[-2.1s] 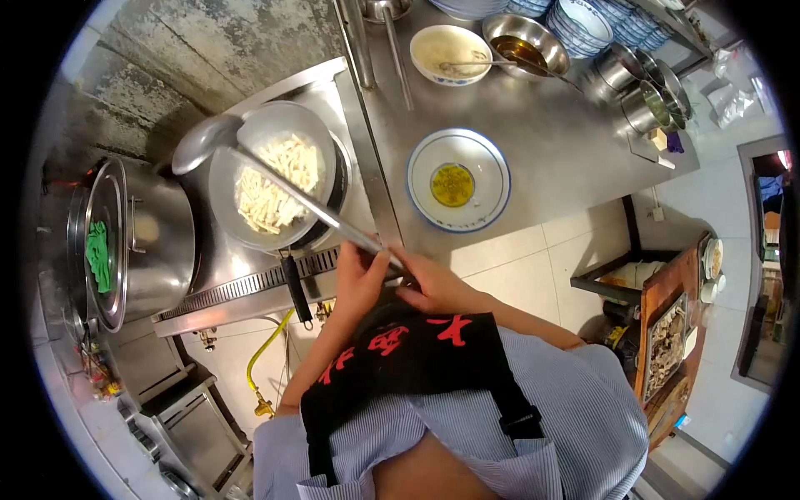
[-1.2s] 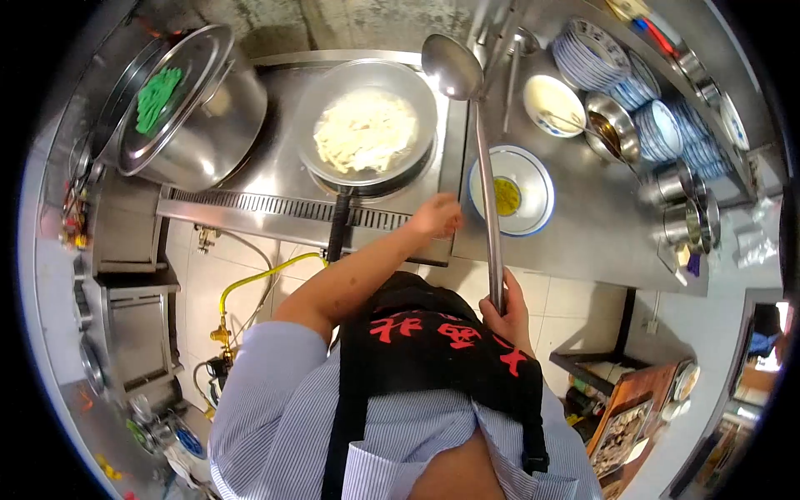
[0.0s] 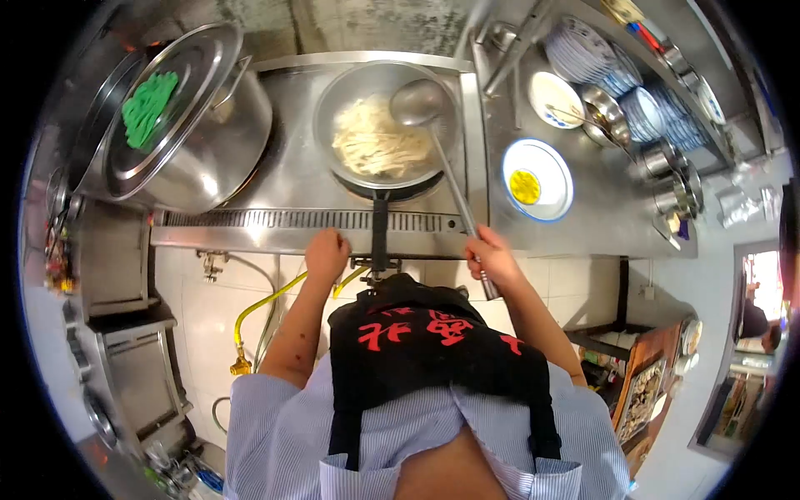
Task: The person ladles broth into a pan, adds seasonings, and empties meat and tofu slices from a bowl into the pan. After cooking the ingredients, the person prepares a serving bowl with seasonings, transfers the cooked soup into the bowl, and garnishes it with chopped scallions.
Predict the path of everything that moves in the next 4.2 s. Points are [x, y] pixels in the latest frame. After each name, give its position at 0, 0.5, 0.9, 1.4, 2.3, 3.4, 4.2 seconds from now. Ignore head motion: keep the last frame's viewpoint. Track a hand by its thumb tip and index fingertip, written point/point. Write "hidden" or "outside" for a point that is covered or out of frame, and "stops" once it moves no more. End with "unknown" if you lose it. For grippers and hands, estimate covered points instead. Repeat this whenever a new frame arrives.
long steel ladle: [449, 175] [450, 193] [451, 198] [443, 195] [446, 202] [437, 194] [440, 198]
right hand: [467, 241]/[467, 240] [469, 266]/[468, 267] [464, 285]/[462, 276] [463, 284]/[460, 272] [469, 283]/[461, 269] [467, 281]/[459, 270] [464, 283]/[457, 278]

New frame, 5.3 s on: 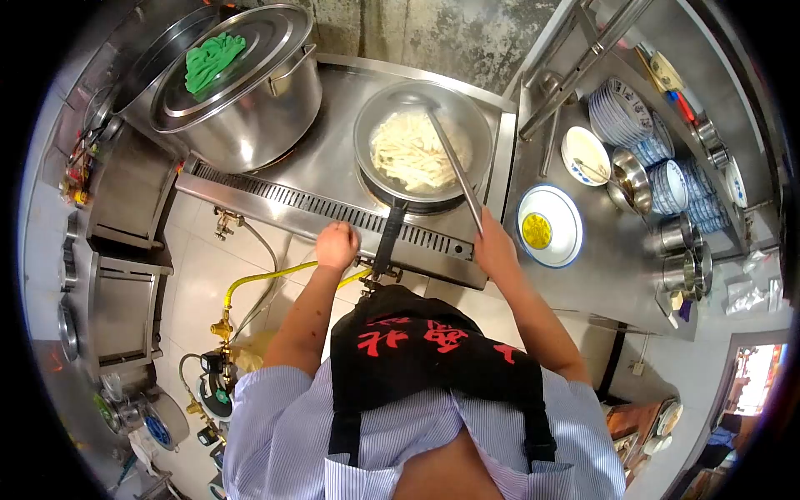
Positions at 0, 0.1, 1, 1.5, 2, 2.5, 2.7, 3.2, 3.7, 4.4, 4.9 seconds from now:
long steel ladle: [455, 165] [449, 170] [466, 195] [454, 219] [454, 213] [445, 209] [447, 206] [452, 198] [461, 202] [449, 198] [450, 199]
left hand: [352, 234]/[347, 234] [352, 233]/[347, 232] [352, 233]/[347, 234] [338, 253]/[334, 253] [342, 242]/[329, 241] stops
right hand: [480, 233]/[484, 210] [480, 235]/[482, 210] [469, 267]/[471, 248] [458, 296]/[459, 277] [455, 297]/[457, 280] [454, 294]/[455, 275] [456, 277]/[455, 261] [452, 275]/[452, 263] [452, 270]/[453, 255] [444, 272]/[445, 257] [442, 273]/[448, 251]

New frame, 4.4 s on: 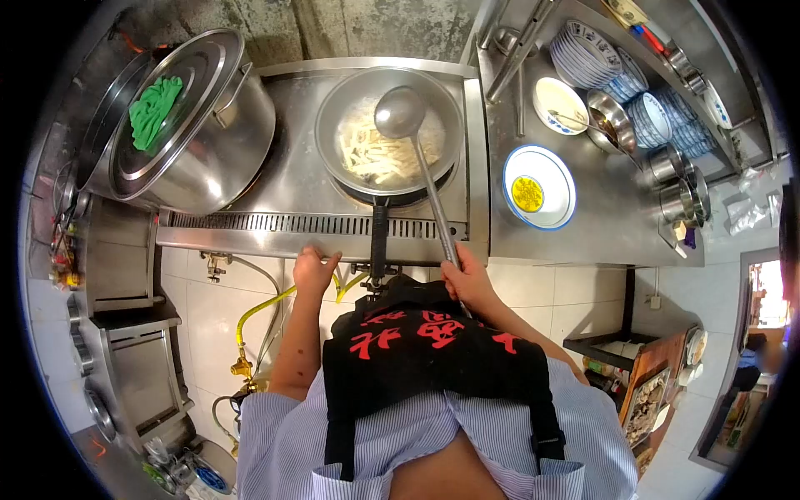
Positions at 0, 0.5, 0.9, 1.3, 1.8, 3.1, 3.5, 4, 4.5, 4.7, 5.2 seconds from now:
long steel ladle: [430, 186] [431, 187] [420, 185] [422, 177] [413, 188] [419, 190] [447, 197] [572, 235] [593, 233] [551, 209] [435, 182]
left hand: [339, 257]/[318, 258] [338, 256]/[318, 259] [340, 255]/[318, 258] [339, 255]/[317, 258] [340, 256]/[317, 257] [339, 256]/[318, 258] [339, 256]/[318, 259] [339, 256]/[318, 259] [324, 262]/[319, 269] [330, 277]/[327, 278] [349, 260]/[351, 270]
right hand: [443, 264]/[440, 248] [441, 266]/[442, 241] [440, 261]/[437, 246] [438, 248]/[434, 240] [438, 247]/[434, 243] [444, 247]/[441, 245] [486, 248]/[471, 242] [609, 318]/[587, 303] [596, 334]/[606, 305] [566, 314]/[571, 282] [471, 253]/[465, 229]

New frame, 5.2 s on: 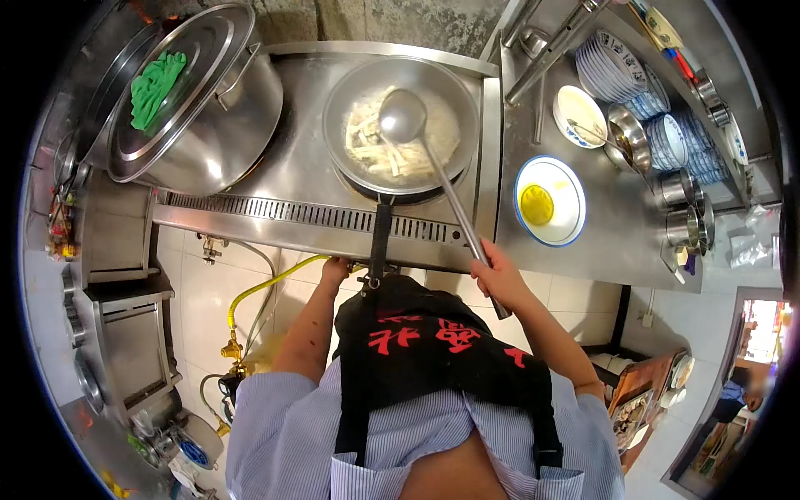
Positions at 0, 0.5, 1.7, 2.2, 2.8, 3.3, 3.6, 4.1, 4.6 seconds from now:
long steel ladle: [445, 187] [474, 169] [485, 184] [484, 180] [480, 174] [475, 169] [450, 189] [422, 194] [490, 211]
grey wok with black handle: [400, 126] [400, 126] [400, 126] [400, 126] [400, 126] [400, 126] [400, 126] [400, 127] [420, 135]
left hand: [348, 252]/[349, 262] [355, 260]/[352, 261] [351, 262]/[350, 263] [353, 267]/[351, 265] [353, 254]/[353, 263] [356, 261]/[353, 261] [357, 262]/[362, 268] [394, 229]/[391, 228] [401, 255]/[398, 250]
right hand: [474, 267]/[470, 239] [471, 276]/[486, 247] [476, 280]/[492, 254] [474, 281]/[488, 256] [473, 274]/[488, 248] [477, 249]/[487, 227] [481, 266]/[475, 249] [472, 257]/[457, 250] [545, 288]/[520, 273]

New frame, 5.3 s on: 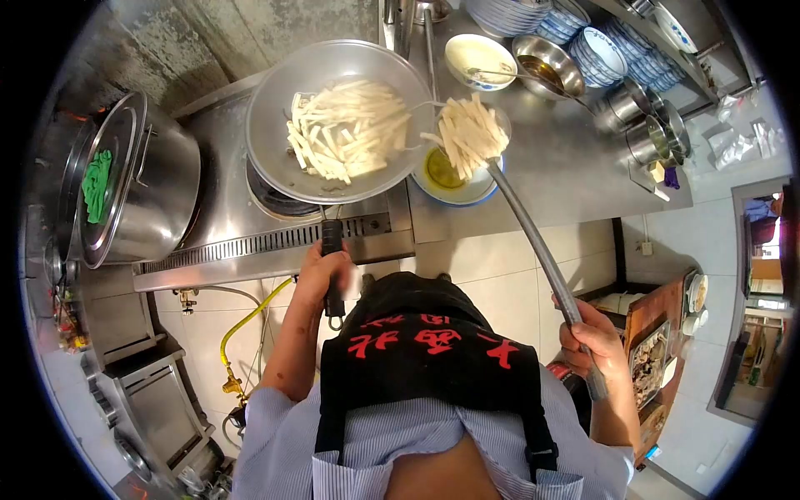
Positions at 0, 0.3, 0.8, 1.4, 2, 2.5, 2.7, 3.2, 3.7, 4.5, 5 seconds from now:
long steel ladle: [522, 221] [520, 228] [458, 149] [420, 165] [450, 196] [509, 201] [474, 159] [521, 214] [519, 226] [466, 182] [458, 191]
grey wok with black handle: [340, 122] [341, 122] [347, 116] [349, 110] [353, 102] [355, 98] [356, 98] [355, 96] [356, 95] [367, 92] [372, 94]
left hand: [346, 255]/[343, 249] [347, 255]/[343, 252] [345, 256]/[340, 249] [350, 249]/[345, 242] [353, 246]/[349, 238] [354, 243]/[349, 236] [355, 243]/[349, 235] [355, 245]/[349, 236] [357, 245]/[351, 236] [364, 249]/[358, 238] [367, 250]/[362, 241]
right hand: [576, 327]/[559, 301] [546, 325]/[548, 289] [504, 242]/[504, 199] [497, 265]/[496, 220] [530, 299]/[535, 286] [550, 312]/[561, 294] [515, 259]/[526, 235] [546, 325]/[560, 303] [546, 339]/[558, 316] [506, 303]/[517, 271] [510, 296]/[515, 262]

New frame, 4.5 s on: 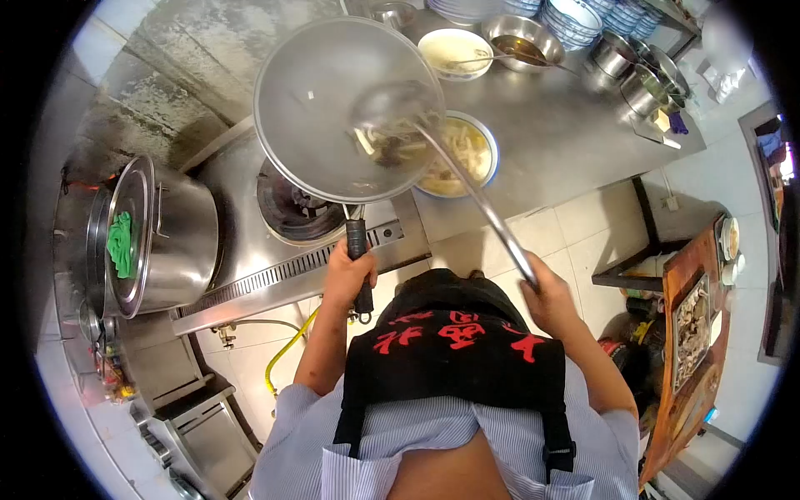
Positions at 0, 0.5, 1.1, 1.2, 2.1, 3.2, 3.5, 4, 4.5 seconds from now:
long steel ladle: [456, 172] [453, 184] [461, 156] [460, 158] [459, 197] [487, 208] [527, 197] [321, 213] [323, 208]
grey wok with black handle: [349, 110] [353, 110] [367, 108] [370, 108] [374, 99] [351, 94] [328, 96] [284, 183] [293, 171]
left hand: [372, 256]/[365, 248] [375, 257]/[369, 249] [377, 261]/[372, 250] [379, 261]/[373, 250] [376, 254]/[368, 249] [374, 245]/[368, 239] [365, 242]/[357, 233] [309, 281]/[308, 275] [303, 261]/[309, 266]
right hand: [521, 285]/[526, 250] [527, 277]/[524, 242] [515, 253]/[519, 218] [511, 256]/[516, 221] [520, 293]/[524, 256] [558, 304]/[557, 270] [580, 301]/[585, 267] [383, 269]/[378, 240] [368, 275]/[361, 251]

